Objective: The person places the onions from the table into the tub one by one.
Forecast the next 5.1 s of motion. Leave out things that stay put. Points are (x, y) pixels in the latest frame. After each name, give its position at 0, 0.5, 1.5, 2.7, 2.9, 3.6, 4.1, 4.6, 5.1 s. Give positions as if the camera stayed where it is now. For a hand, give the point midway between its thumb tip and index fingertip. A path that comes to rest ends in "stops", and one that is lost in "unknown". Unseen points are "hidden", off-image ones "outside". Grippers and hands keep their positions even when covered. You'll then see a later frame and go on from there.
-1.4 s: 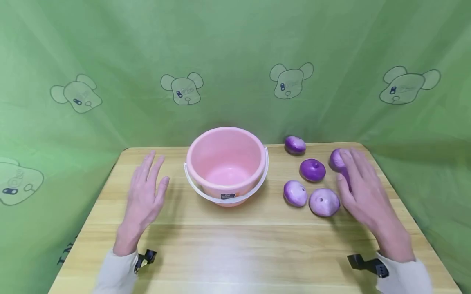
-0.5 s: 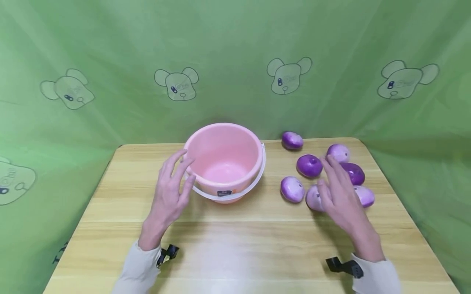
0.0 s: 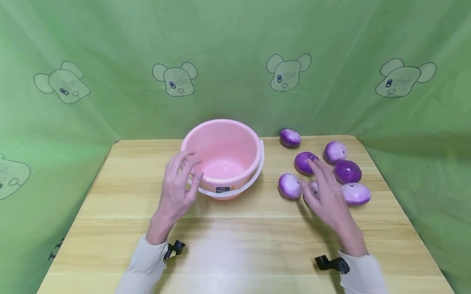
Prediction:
left hand: (213, 167) (217, 171) (217, 177) stops
right hand: (316, 171) (306, 172) (300, 173) (292, 180) (291, 180) (292, 183) (292, 186) (293, 183) (296, 180)

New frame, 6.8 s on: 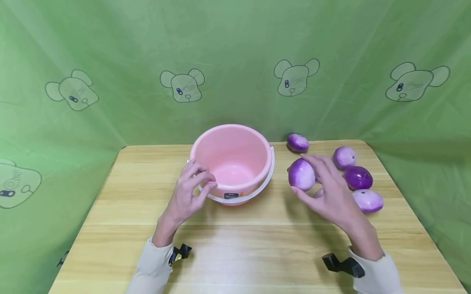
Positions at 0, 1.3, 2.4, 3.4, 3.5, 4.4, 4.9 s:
purple and white onion: (302, 175) (292, 168) (280, 161) (256, 152) (254, 151) (240, 149) (236, 152)
right hand: (308, 173) (298, 166) (285, 160) (262, 150) (261, 150) (246, 149) (243, 152)

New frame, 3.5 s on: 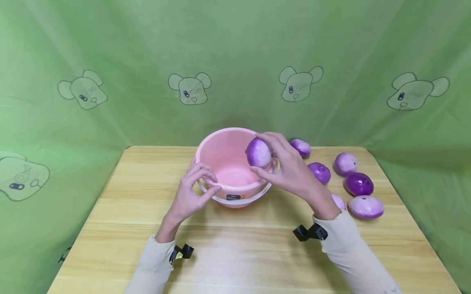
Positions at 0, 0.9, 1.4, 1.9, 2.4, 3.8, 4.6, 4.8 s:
purple and white onion: (259, 153) (245, 150) (241, 154) (240, 158) (238, 164) (226, 176) stops
right hand: (265, 152) (250, 151) (247, 154) (246, 160) (245, 161) (277, 162) (304, 171) (310, 172)

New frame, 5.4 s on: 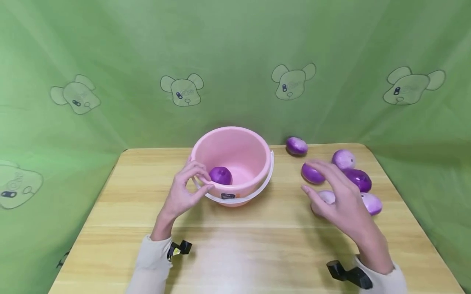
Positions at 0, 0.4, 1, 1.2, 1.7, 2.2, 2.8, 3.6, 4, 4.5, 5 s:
right hand: (316, 177) (323, 180) (331, 184) (332, 186) (333, 189) (329, 191) (327, 198) (328, 205) stops

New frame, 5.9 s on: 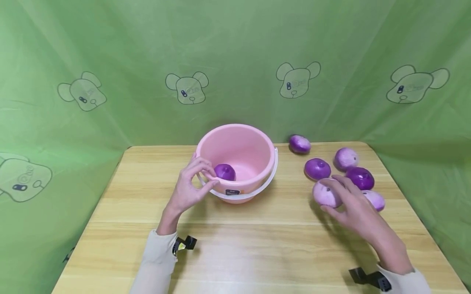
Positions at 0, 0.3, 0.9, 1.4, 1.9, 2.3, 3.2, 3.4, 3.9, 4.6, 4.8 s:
purple and white onion: (328, 194) (327, 191) (324, 184) (320, 179) (315, 175) (308, 170) (294, 163) (291, 161) (282, 158) (267, 156) (263, 155)
right hand: (331, 194) (330, 192) (328, 185) (324, 181) (320, 178) (314, 173) (301, 165) (297, 164) (289, 161) (274, 159) (270, 158)

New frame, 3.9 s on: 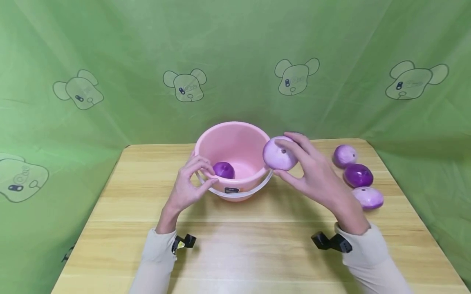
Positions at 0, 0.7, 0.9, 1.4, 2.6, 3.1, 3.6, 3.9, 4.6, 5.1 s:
purple and white onion: (280, 154) (266, 151) (261, 151) (251, 148) (232, 176) stops
right hand: (287, 158) (273, 155) (268, 155) (258, 152) (252, 153) (253, 156) (260, 159) (266, 160) (285, 167) (297, 170)

